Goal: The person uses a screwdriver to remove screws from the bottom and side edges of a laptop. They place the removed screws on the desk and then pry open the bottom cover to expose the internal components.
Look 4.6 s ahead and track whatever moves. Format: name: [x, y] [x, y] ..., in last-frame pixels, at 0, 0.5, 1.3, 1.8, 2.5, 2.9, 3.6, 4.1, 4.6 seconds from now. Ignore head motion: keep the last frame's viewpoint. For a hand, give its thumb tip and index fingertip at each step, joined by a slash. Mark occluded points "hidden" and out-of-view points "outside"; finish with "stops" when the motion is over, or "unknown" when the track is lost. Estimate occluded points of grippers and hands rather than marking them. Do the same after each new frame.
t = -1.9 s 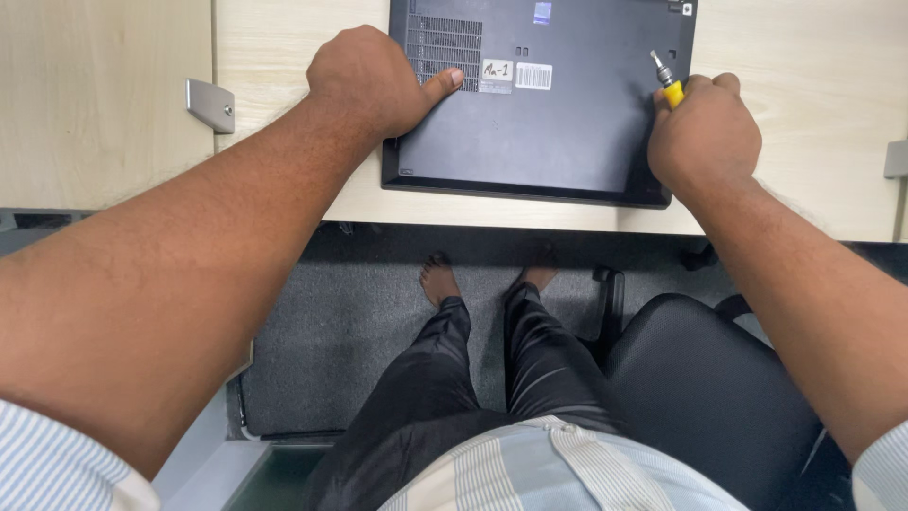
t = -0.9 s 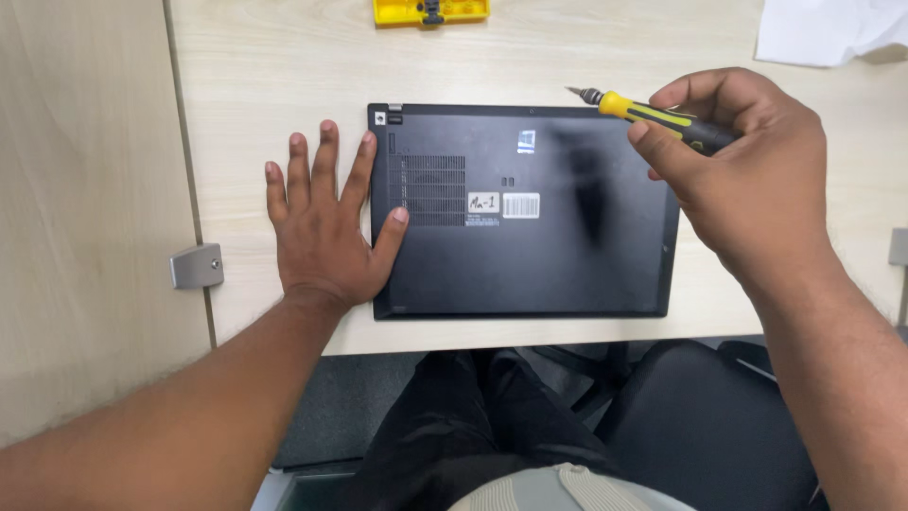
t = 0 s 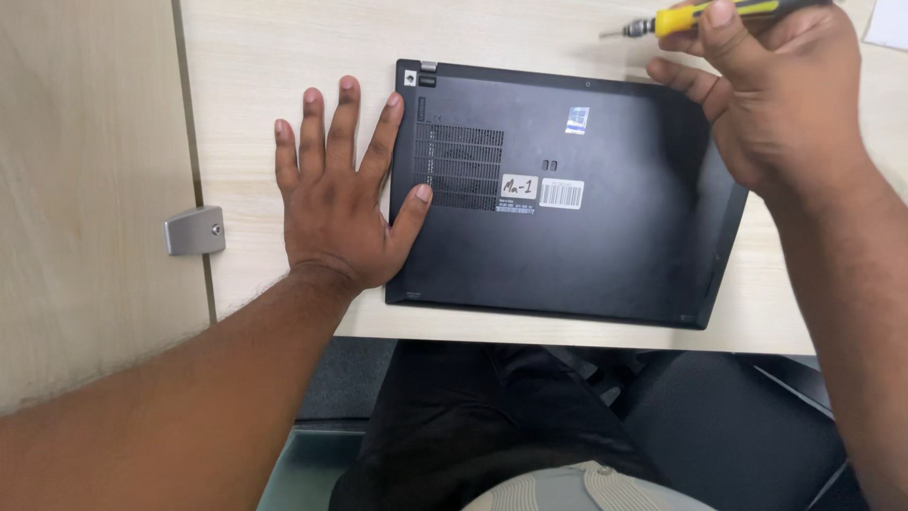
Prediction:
yellow and black screwdriver: [705, 14] [685, 25] [646, 25] [646, 44] [644, 72] [639, 74] [634, 62] [657, 26] [662, 30]
right hand: [716, 5]/[694, 6] [686, 9]/outside [662, 0]/[640, 19] unknown

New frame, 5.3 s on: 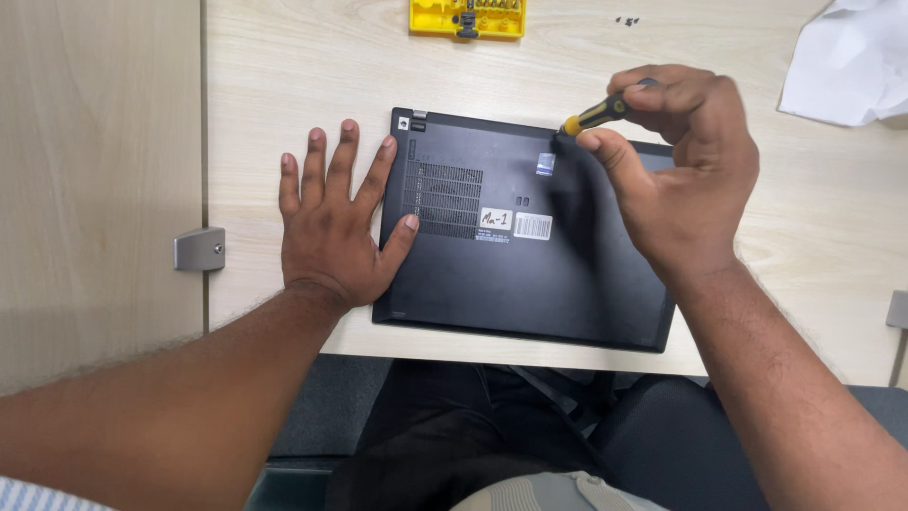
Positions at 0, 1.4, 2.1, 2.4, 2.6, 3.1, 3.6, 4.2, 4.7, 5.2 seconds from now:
yellow and black screwdriver: [596, 115] [574, 110] [577, 110] [574, 113] [585, 95] [581, 100] [583, 86] [589, 86] stops
right hand: [600, 118]/[637, 108] [592, 97]/[619, 88] [602, 88]/[628, 55] [594, 100]/[612, 77] [594, 94]/[609, 74] [593, 86]/[605, 73] [593, 84]/[605, 75] [610, 74]/[625, 56] [608, 68]/[622, 55] [608, 65]/[625, 52]

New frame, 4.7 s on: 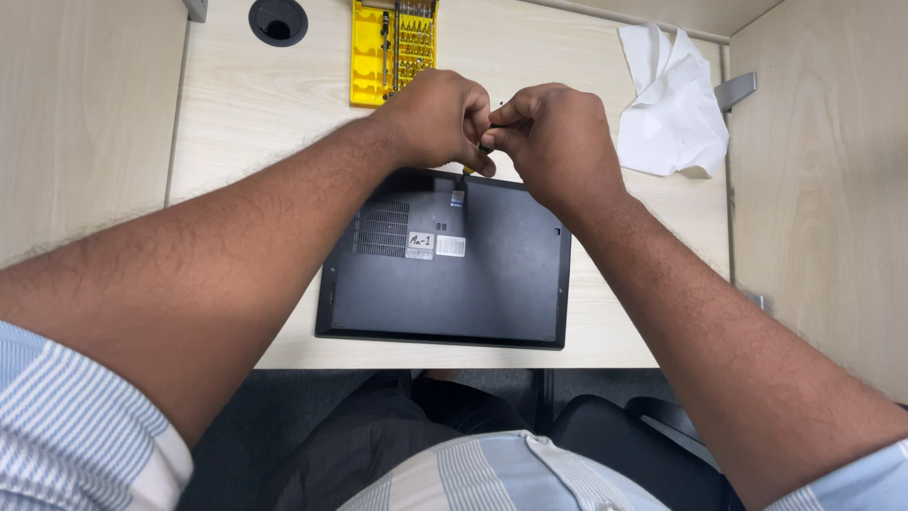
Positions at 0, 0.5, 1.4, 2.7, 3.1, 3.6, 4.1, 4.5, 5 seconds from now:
left hand: [480, 172]/[471, 142] [479, 173]/[462, 135] [495, 182]/[488, 130] [486, 173]/[498, 122] [477, 170]/[501, 109] [485, 180]/[465, 141] [471, 160]/[481, 142] [483, 171]/[461, 137] [482, 173]/[450, 142]

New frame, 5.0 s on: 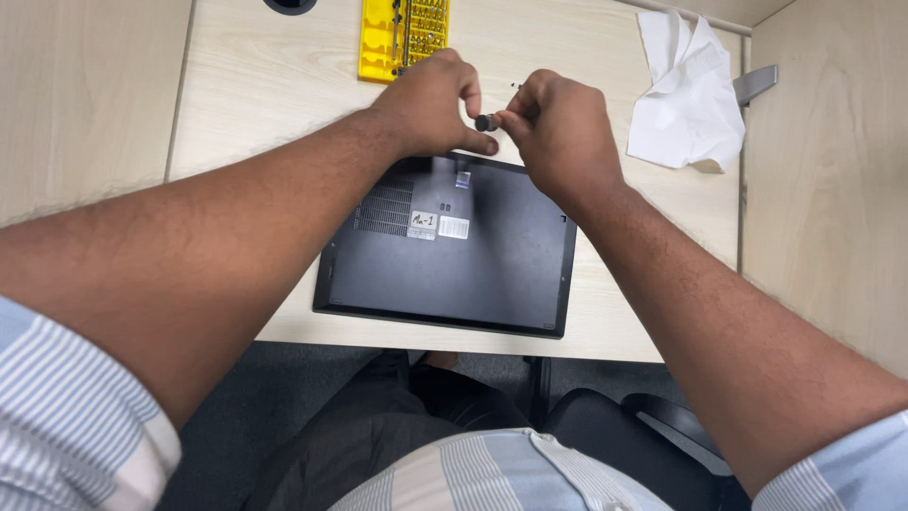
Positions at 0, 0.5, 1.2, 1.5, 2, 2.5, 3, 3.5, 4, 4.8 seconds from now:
yellow and black screwdriver: [491, 124] [472, 99] [545, 120] [522, 122] [514, 130] [512, 116] [510, 109] [520, 114] [478, 110] [500, 151]
left hand: [491, 153]/[459, 120] [350, 200]/[321, 133] [365, 215]/[337, 139] [364, 213]/[338, 140] [368, 214]/[343, 142] stops
right hand: [496, 115]/[519, 120] [496, 121]/[503, 96] [510, 132]/[522, 122] [497, 133]/[514, 122] [491, 149]/[510, 131] [494, 131]/[496, 129] [492, 124]/[494, 133] [497, 129]/[503, 123] [472, 133]/[472, 140] [496, 157]/[493, 151]

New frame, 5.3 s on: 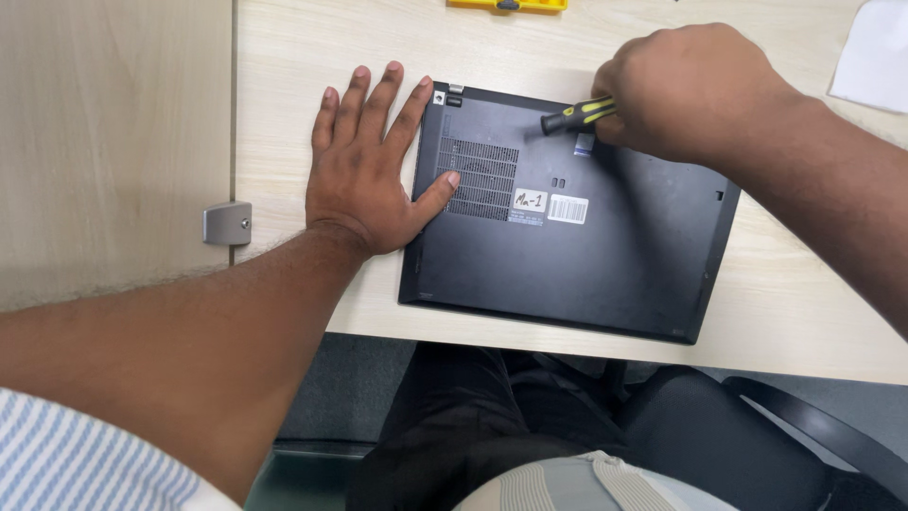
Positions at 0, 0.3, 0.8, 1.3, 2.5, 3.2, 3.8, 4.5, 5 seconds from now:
yellow and black screwdriver: [593, 111] [678, 52] [732, 27] [795, 59] [759, 81] [769, 251] [779, 281] [724, 346] [725, 343]
left hand: [451, 178]/[424, 83] [449, 181]/[424, 85] [452, 178]/[427, 84] [450, 173]/[425, 79] [483, 116]/[455, 51] [480, 94]/[463, 74] [459, 90]/[455, 72] [502, 148]/[442, 70] [491, 136]/[435, 97]
right hand: [611, 132]/[622, 100] [650, 99]/[669, 82] [688, 33]/[716, 26] [734, 65]/[727, 64] [723, 99]/[706, 103] [736, 240]/[717, 243] [745, 267]/[724, 256] [685, 324]/[682, 330] [690, 321]/[687, 321]

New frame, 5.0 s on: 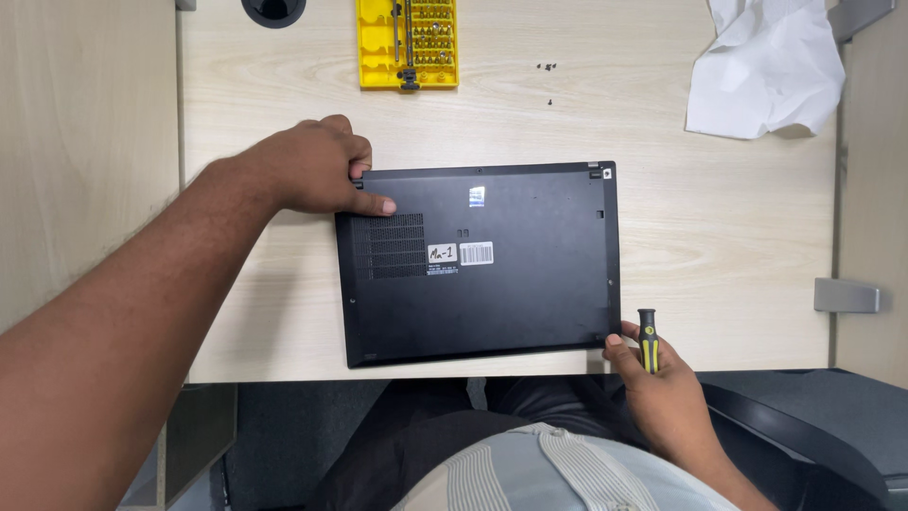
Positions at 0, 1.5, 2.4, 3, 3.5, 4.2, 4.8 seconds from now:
yellow and black screwdriver: [650, 352] [653, 72] [643, 86] [607, 85] [626, 93] [681, 106] [649, 73]
black laptop: [480, 261] [487, 239] [492, 237] [494, 237] [494, 242] [497, 237] [497, 236]
left hand: [395, 214]/[345, 192] [401, 166]/[385, 156] [402, 163]/[387, 152] [402, 164]/[389, 154] [404, 165]/[391, 157] [420, 152]/[392, 157] [414, 179]/[399, 150]
right hand: [611, 339]/[619, 338] [622, 89]/[624, 102] [645, 64]/[632, 92] [592, 77]/[607, 90] [627, 65]/[617, 94] [693, 78]/[671, 104] [651, 58]/[638, 76]

